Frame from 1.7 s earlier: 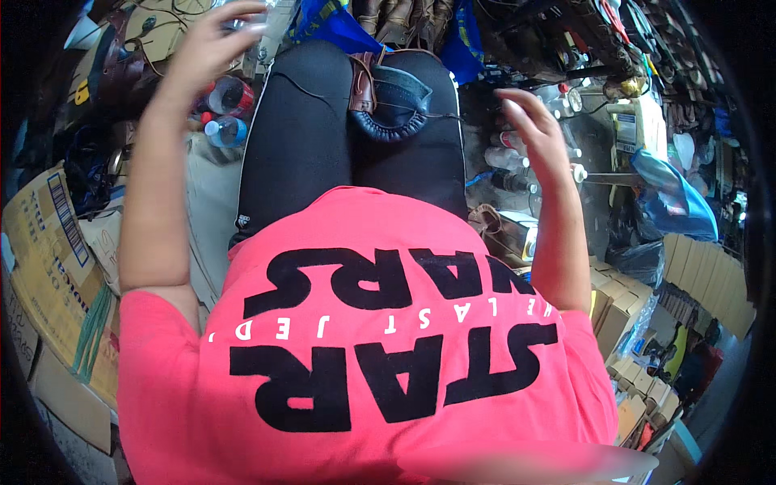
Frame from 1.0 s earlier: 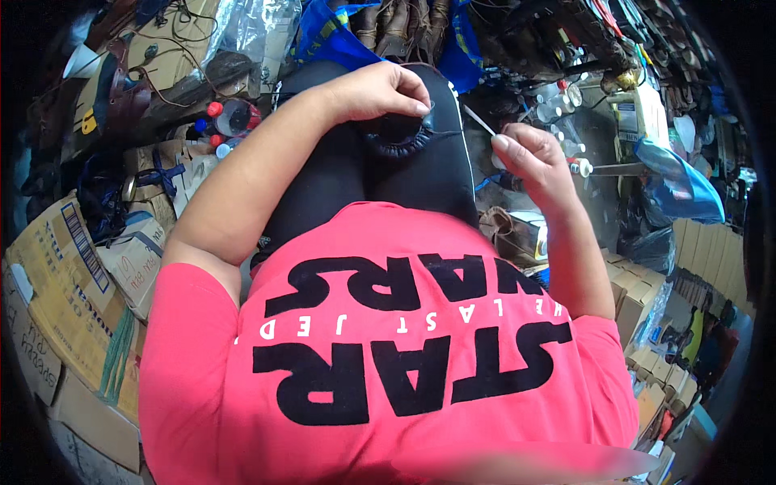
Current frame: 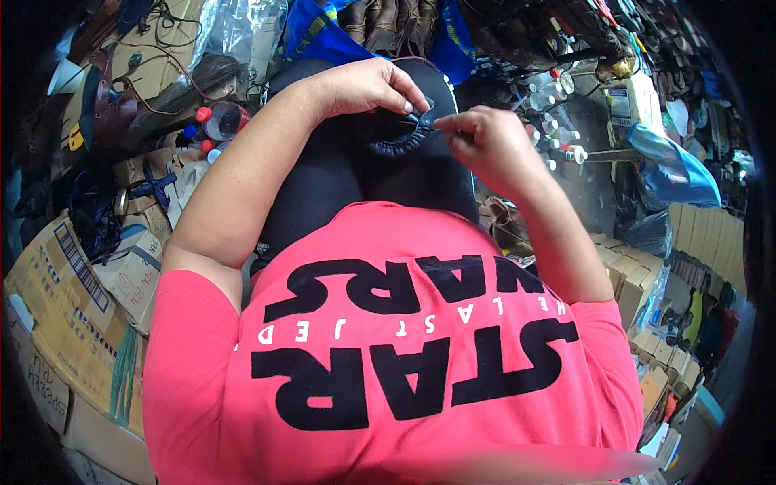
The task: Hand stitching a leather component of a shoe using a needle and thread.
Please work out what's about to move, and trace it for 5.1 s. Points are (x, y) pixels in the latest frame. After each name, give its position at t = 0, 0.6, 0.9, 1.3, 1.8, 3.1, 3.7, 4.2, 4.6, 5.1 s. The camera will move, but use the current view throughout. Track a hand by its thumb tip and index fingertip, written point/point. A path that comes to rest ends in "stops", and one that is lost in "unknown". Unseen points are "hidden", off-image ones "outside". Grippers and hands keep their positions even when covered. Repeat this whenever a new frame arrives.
dark stitching thread: hidden hidden hidden hidden hidden (299, 88) (309, 77) (312, 71) (300, 77) (446, 119)
left hand: (409, 114)/(426, 111) (417, 113)/(426, 110) (412, 121)/(423, 114) (408, 119)/(419, 112) (405, 110)/(420, 100) (387, 120)/(405, 116) (390, 131)/(398, 114) (391, 121)/(394, 111) (398, 113)/(394, 105) (401, 114)/(401, 108)
right hand: (456, 136)/(443, 122) (450, 127)/(438, 118) (449, 129)/(435, 121) (440, 133)/(431, 121) (431, 130)/(427, 118) (445, 134)/(425, 125) (439, 136)/(425, 119) (432, 128)/(421, 114) (425, 121)/(429, 117) (484, 130)/(481, 129)

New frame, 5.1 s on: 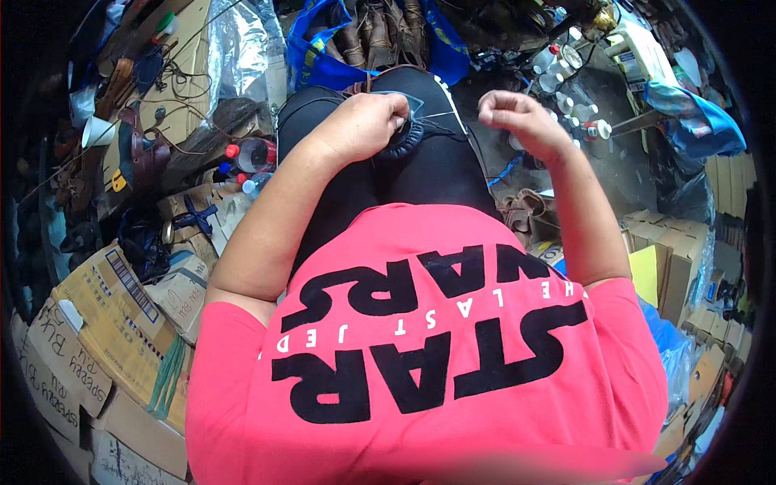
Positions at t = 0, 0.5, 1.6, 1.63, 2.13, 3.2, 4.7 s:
dark leather shoe upper: (404, 129) (405, 130) (405, 131) (406, 129) (387, 123) (387, 123) (397, 137)
dark stitching thread: (441, 116) (441, 122) (445, 107) (445, 107) (418, 125) (439, 113) hidden
left hand: (399, 121)/(399, 115) (400, 124)/(401, 118) (400, 125)/(401, 119) (400, 125)/(401, 118) (353, 135)/(354, 130) (124, 133)/(115, 121) (405, 129)/(421, 120)
right hand: (479, 118)/(478, 118) (478, 133)/(482, 135) (474, 92)/(477, 87) (476, 87)/(479, 81) (454, 124)/(451, 119) (589, 173)/(587, 167) (450, 132)/(429, 127)

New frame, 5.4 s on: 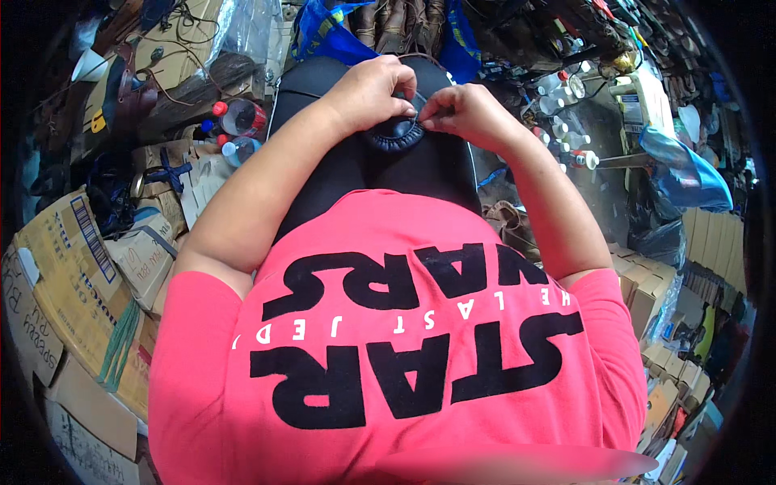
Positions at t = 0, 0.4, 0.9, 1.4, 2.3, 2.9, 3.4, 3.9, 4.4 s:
dark leather shoe upper: (396, 126) (394, 109) (394, 109) (394, 109) (402, 91) (404, 102) (403, 107) (395, 114) (401, 127)
metal sewing needle: (417, 119) (477, 148) (499, 127) (521, 108) hidden hidden hidden (429, 127) (430, 127)
dark stitching thread: hidden (448, 130) (447, 112) (456, 113) (411, 113) (411, 108) (430, 132) (404, 114) hidden
left hand: (408, 111)/(407, 98) (343, 116)/(349, 100) (332, 24)/(336, 53) (272, 61)/(280, 69) (367, 132)/(374, 110) (390, 152)/(398, 138) (387, 157)/(395, 138) (378, 95)/(384, 87) (416, 115)/(423, 111)
right hand: (430, 125)/(426, 118) (462, 142)/(471, 152) (513, 85)/(504, 116) (530, 115)/(517, 120) (425, 128)/(441, 134) (430, 120)/(457, 129) (447, 144)/(461, 150) (452, 143)/(445, 130) (448, 141)/(441, 131)

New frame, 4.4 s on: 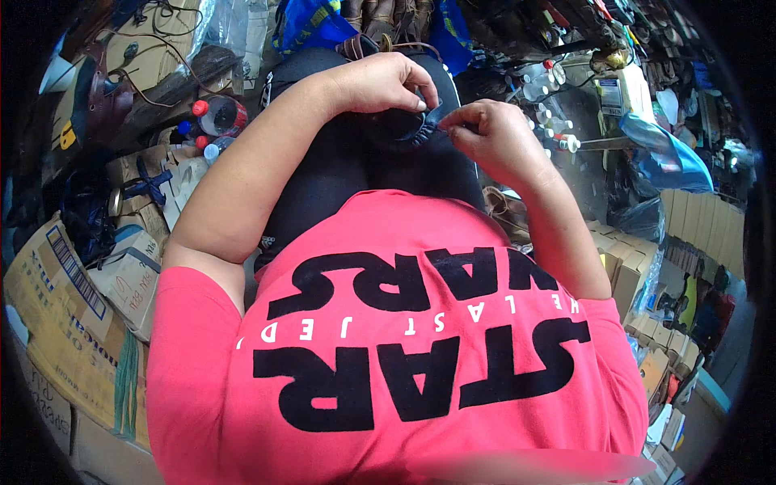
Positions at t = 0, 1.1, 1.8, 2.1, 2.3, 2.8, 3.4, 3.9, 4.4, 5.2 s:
metal sewing needle: hidden hidden hidden hidden hidden hidden (403, 95) (417, 117) stops
dark stitching thread: hidden hidden hidden hidden hidden hidden (412, 109) (290, 114) (291, 100) (295, 87)
left hand: (420, 110)/(426, 106) (423, 108)/(433, 107) (420, 112)/(428, 107) (416, 114)/(426, 108) (413, 115)/(425, 110) (415, 116)/(424, 110) (374, 104)/(398, 91) (392, 122)/(402, 114) (386, 110)/(401, 109) (398, 111)/(409, 109)
right hand: (456, 138)/(447, 127) (455, 133)/(450, 123) (458, 130)/(444, 118) (449, 129)/(435, 117) (450, 133)/(441, 120) (450, 127)/(440, 120) (451, 144)/(437, 127) (455, 147)/(437, 127) (460, 131)/(435, 121) (449, 129)/(430, 118)

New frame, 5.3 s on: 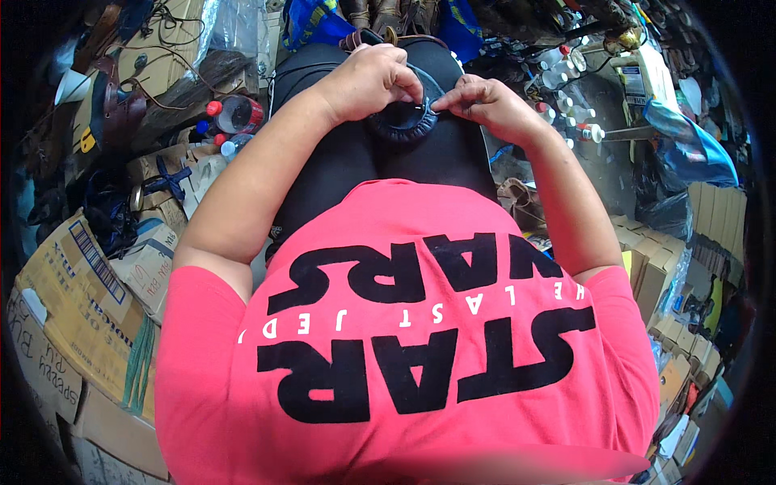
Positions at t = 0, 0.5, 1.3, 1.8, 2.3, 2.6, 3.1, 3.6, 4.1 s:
dark leather shoe upper: (406, 112) (413, 103) (413, 101) (418, 100) (401, 97) (401, 97) (401, 97) (401, 97) (402, 111)
metal sewing needle: (420, 107) hidden hidden hidden hidden hidden hidden hidden (435, 99)
metal sewing needle: hidden hidden (410, 105) (377, 103) (345, 104) (311, 32) (359, 57) (393, 79) hidden
dark stitching thread: (297, 79) (306, 77) (446, 109) (454, 107) (451, 109) (455, 100) (471, 113) (458, 114) hidden
left hand: (405, 100)/(414, 98) (401, 107)/(405, 97) (394, 101)/(394, 98) (403, 108)/(402, 103) (311, 99)/(313, 99) (272, 24)/(285, 33) (109, 107)/(110, 94) (363, 83)/(373, 61) (421, 98)/(422, 93)
right hand: (454, 116)/(434, 105) (440, 119)/(433, 104) (458, 125)/(463, 121) (487, 90)/(488, 82) (500, 121)/(499, 120) (579, 58)/(565, 59) (558, 142)/(554, 134) (508, 124)/(496, 107) (454, 103)/(446, 96)

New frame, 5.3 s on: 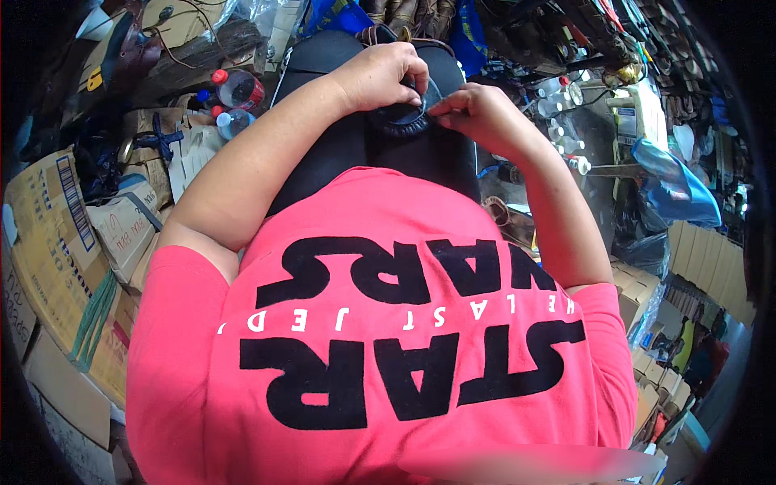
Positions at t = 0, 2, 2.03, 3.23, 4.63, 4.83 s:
dark leather shoe upper: (400, 113) (418, 91) (416, 88) (407, 109) (402, 111) (402, 98)
dark stitching thread: hidden (447, 121) (449, 123) hidden (409, 106) (405, 105)
left hand: (411, 102)/(418, 87) (429, 133)/(417, 118) (428, 132)/(415, 118) (415, 99)/(436, 100) (400, 90)/(425, 88) (365, 89)/(404, 79)
right hand: (437, 119)/(433, 111) (455, 128)/(475, 133) (460, 133)/(480, 137) (445, 129)/(444, 116) (438, 118)/(436, 109) (446, 127)/(436, 115)

